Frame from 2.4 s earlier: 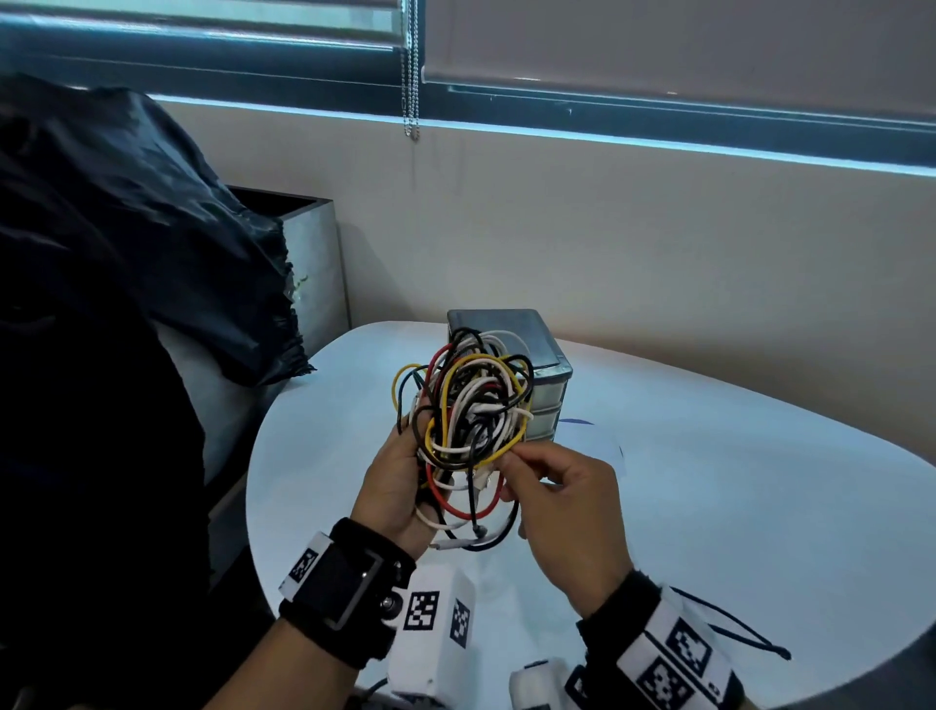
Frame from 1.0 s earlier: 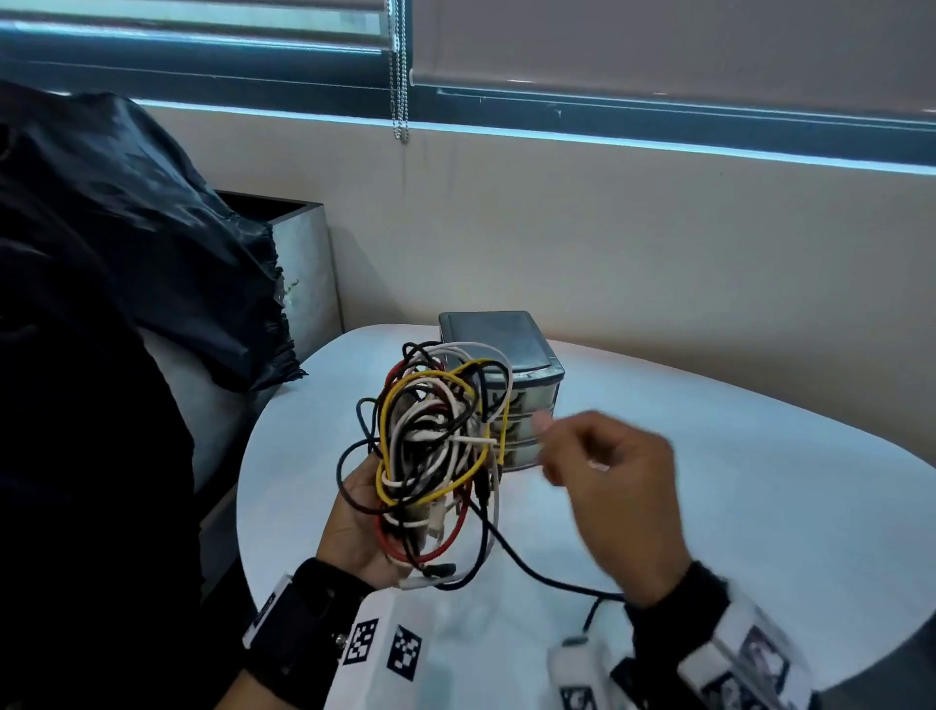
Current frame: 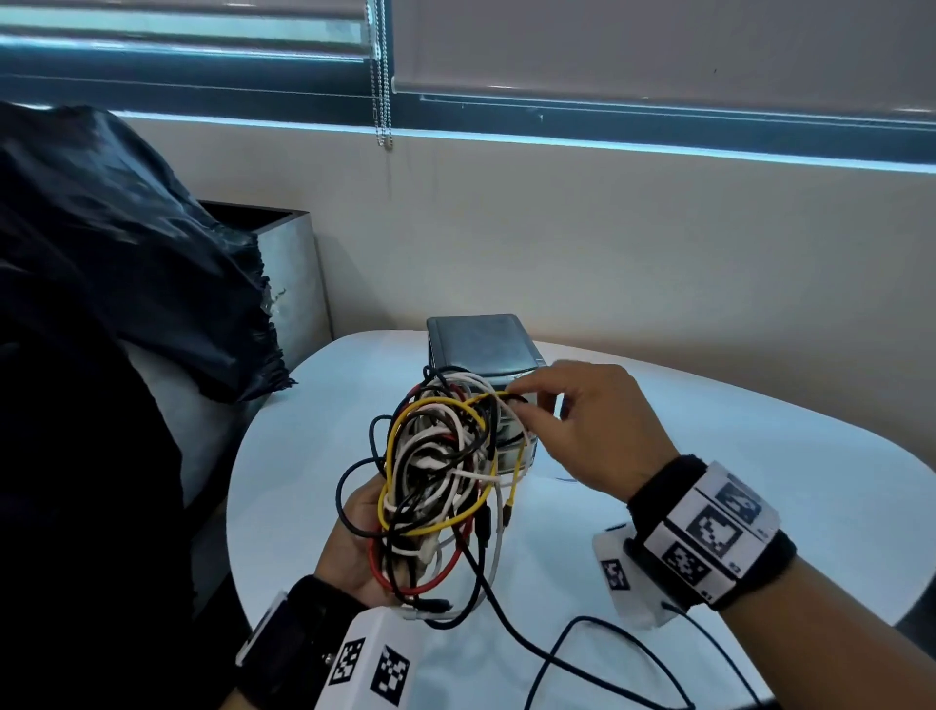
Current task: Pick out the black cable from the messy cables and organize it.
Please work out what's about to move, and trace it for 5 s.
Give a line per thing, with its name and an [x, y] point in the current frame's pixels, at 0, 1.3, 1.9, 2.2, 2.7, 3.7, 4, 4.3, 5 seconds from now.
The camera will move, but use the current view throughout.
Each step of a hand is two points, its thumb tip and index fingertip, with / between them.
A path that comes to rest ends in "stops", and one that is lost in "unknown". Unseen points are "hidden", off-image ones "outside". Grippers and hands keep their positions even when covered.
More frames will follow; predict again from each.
tangled bundle of colored cables: [436, 480] [453, 506] [436, 517] [433, 521] [372, 534] [465, 543] [483, 537] [487, 538] [447, 453]
black cable: [534, 649] [550, 484] [590, 580] [585, 613] [695, 568] [673, 504] [662, 503] [605, 564] [680, 511]
left hand: [421, 460]/[455, 487] [439, 493]/[456, 510] [434, 502]/[458, 520] [425, 538]/[447, 535] [361, 551]/[394, 543] [425, 480]/[439, 472] [442, 470]/[458, 468] [445, 468]/[484, 482] [420, 445]/[443, 445]
right hand: [512, 396]/[504, 391] [544, 432]/[529, 403] [559, 456]/[543, 396] [521, 460]/[552, 476] [773, 367]/[792, 409] [540, 502]/[535, 530] [528, 496]/[531, 523] [551, 487]/[519, 487] [470, 570]/[483, 600]

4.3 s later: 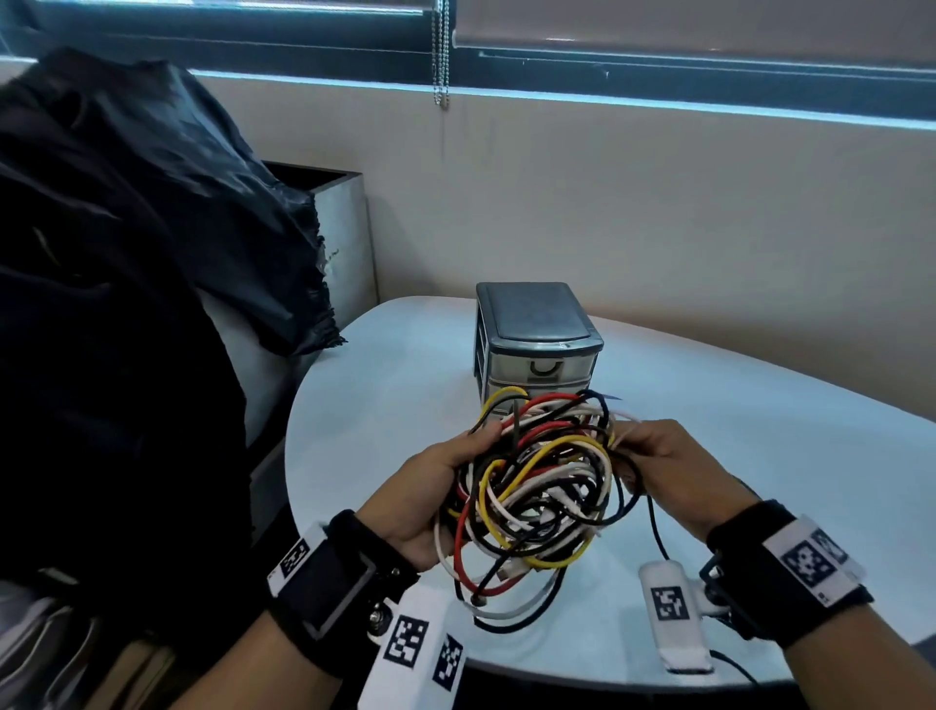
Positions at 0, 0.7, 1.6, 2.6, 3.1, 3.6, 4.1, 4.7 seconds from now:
tangled bundle of colored cables: [537, 493] [499, 412] [550, 468] [526, 468] [539, 477] [518, 494] [524, 489] [528, 500]
black cable: [655, 527] [739, 483] [596, 374] [743, 342] [651, 597] [653, 329] [667, 428] [807, 465]
left hand: [501, 423]/[536, 440] [472, 402]/[495, 403] [542, 471]/[496, 377] [524, 456]/[521, 441] [548, 462]/[545, 438] [533, 476]/[530, 463] [530, 475]/[536, 460] [545, 481]/[534, 466]
right hand: [601, 451]/[570, 448] [521, 520]/[532, 549] [593, 377]/[587, 380] [779, 345]/[783, 352] [611, 453]/[606, 446] [654, 415]/[652, 350] [678, 386]/[674, 383] [568, 472]/[561, 417]

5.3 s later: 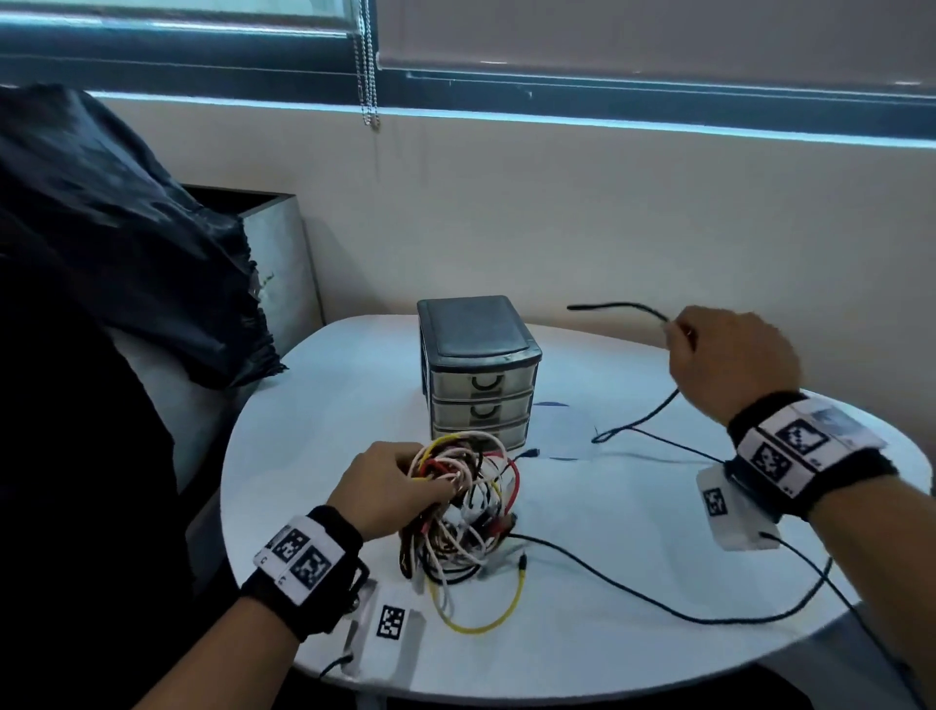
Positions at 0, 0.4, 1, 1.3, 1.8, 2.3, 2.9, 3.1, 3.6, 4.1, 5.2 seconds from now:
tangled bundle of colored cables: [461, 508] [436, 488] [428, 500] [426, 517] [424, 523] [429, 480] [466, 504] [467, 528] [471, 536] [461, 567] [466, 503]
black cable: [658, 410] [714, 461] [702, 435] [687, 429] [689, 434] [682, 439] [681, 428] [670, 423] [658, 447] [653, 483] [575, 604]
left hand: [452, 489]/[445, 488] [410, 456]/[411, 460] [409, 462]/[404, 475] [398, 486]/[393, 498] [411, 487]/[413, 493] [414, 473]/[413, 483] [468, 473]/[450, 455] [477, 494]/[449, 485] [483, 512]/[467, 498] [474, 522]/[450, 510] [482, 486]/[460, 468]
right hand: [673, 323]/[683, 344] [529, 475]/[530, 464] [511, 458]/[508, 434] [515, 443]/[501, 451] [491, 494]/[464, 508] [448, 518]/[452, 509] [475, 476]/[500, 476] [500, 437]/[517, 446] [509, 499]/[514, 481] [706, 502]/[695, 462] [508, 489]/[509, 488]

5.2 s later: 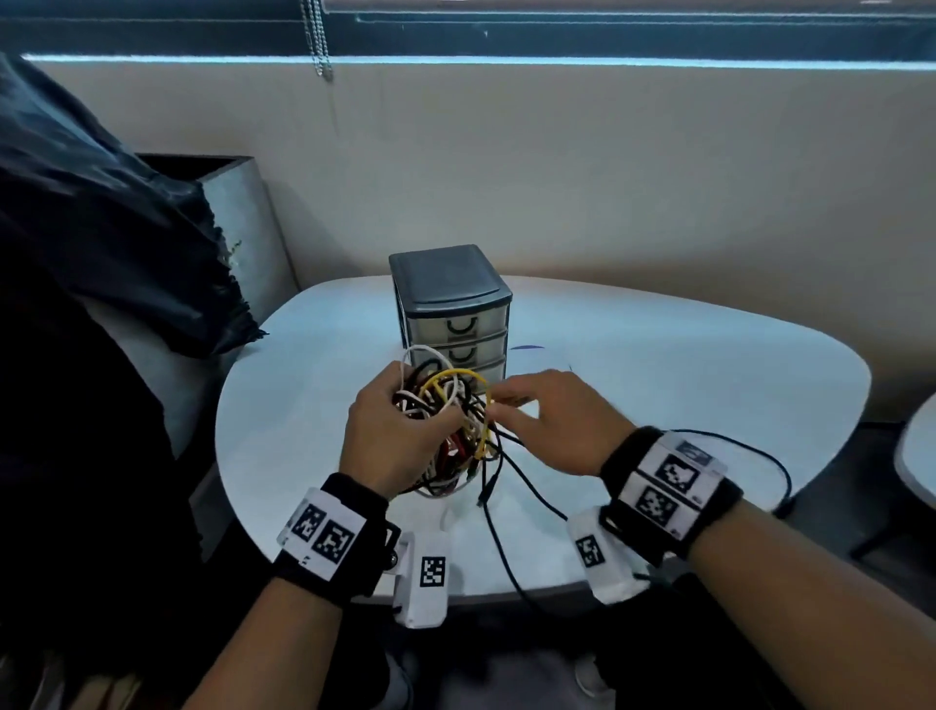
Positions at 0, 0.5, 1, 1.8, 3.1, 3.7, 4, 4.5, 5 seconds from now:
tangled bundle of colored cables: [446, 427] [427, 422] [389, 417] [437, 429] [429, 433] [430, 456] [435, 473] [413, 432] [429, 431]
black cable: [548, 502] [538, 513] [683, 382] [564, 543] [676, 418] [688, 427] [710, 435] [617, 404] [617, 404]
left hand: [459, 410]/[438, 395] [440, 399]/[415, 386] [392, 380]/[369, 378] [444, 403]/[428, 386] [404, 404]/[396, 385] [397, 402]/[414, 415] [399, 417]/[408, 430] [381, 418]/[391, 417] [392, 426]/[419, 428]
right hand: [484, 412]/[485, 414] [484, 361]/[493, 384] [719, 248]/[717, 256] [516, 299]/[513, 330] [479, 403]/[460, 409] [481, 419]/[459, 437] [486, 459]/[474, 478] [485, 472]/[493, 477] [483, 439]/[483, 458]

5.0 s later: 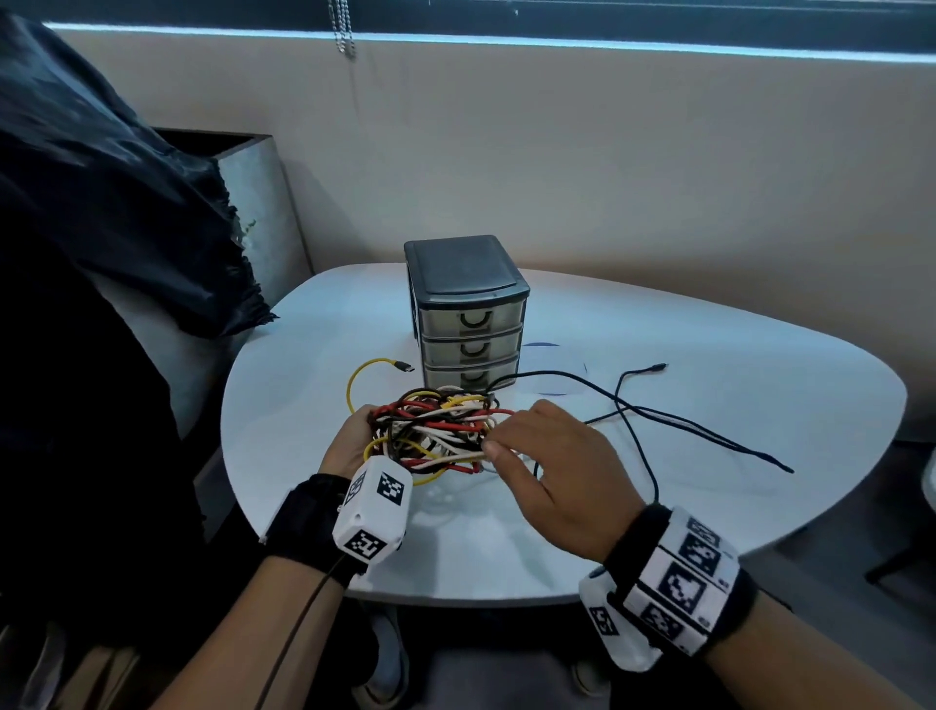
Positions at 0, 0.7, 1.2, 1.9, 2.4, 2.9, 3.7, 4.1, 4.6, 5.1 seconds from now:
tangled bundle of colored cables: [436, 429] [437, 433] [431, 443] [426, 432] [412, 404] [373, 392] [392, 398] [422, 402] [457, 430] [434, 433]
black cable: [643, 413] [635, 437] [627, 411] [575, 378] [532, 475] [535, 500] [555, 397] [521, 478] [500, 530] [560, 374]
left hand: [398, 421]/[426, 424] [408, 422]/[433, 426] [396, 421]/[423, 430] [371, 403]/[377, 414] [354, 380]/[349, 387] [308, 361]/[315, 370] [334, 344]/[390, 339] [429, 382]/[416, 358] [475, 421]/[448, 357] [456, 423]/[441, 387]
right hand: [492, 443]/[491, 461] [491, 442]/[478, 436] [489, 443]/[494, 448] [478, 468]/[516, 473] [528, 569]/[563, 548] [581, 577]/[611, 578] [485, 433]/[465, 429] [480, 440]/[461, 461] [502, 397]/[492, 413] [563, 342]/[555, 343]

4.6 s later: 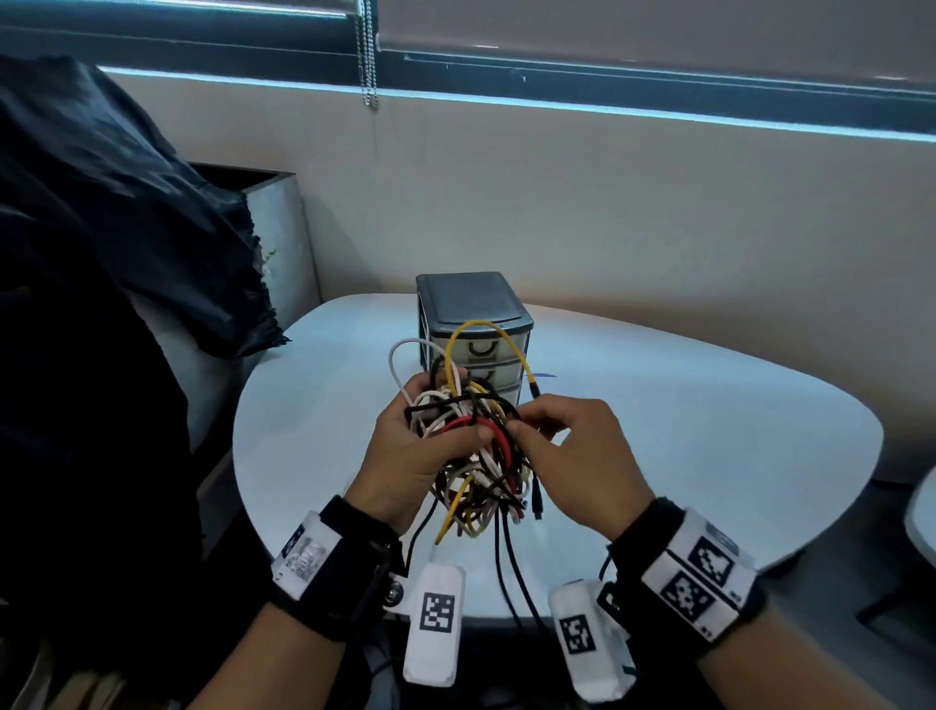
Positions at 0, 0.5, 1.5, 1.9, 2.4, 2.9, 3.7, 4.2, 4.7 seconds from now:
tangled bundle of colored cables: [471, 447] [448, 450] [481, 436] [512, 405] [488, 436] [476, 460] [464, 426] [460, 448] [437, 414]
black cable: [509, 542] [565, 399] [513, 374] [539, 282] [571, 314] [601, 311] [678, 370] [666, 321] [731, 177]
left hand: [489, 438]/[464, 380] [468, 441]/[456, 407] [505, 397]/[484, 369] [452, 367]/[479, 380] [486, 432]/[486, 436] [470, 440]/[466, 451] [454, 428]/[465, 423] [447, 449]/[451, 449] [415, 427]/[423, 432]
right hand: [513, 418]/[504, 432] [569, 370]/[562, 370] [508, 375]/[518, 399] [563, 276]/[566, 316] [571, 310]/[568, 322] [602, 269]/[592, 314] [528, 344]/[526, 369] [575, 295]/[576, 314] [833, 65]/[814, 83]

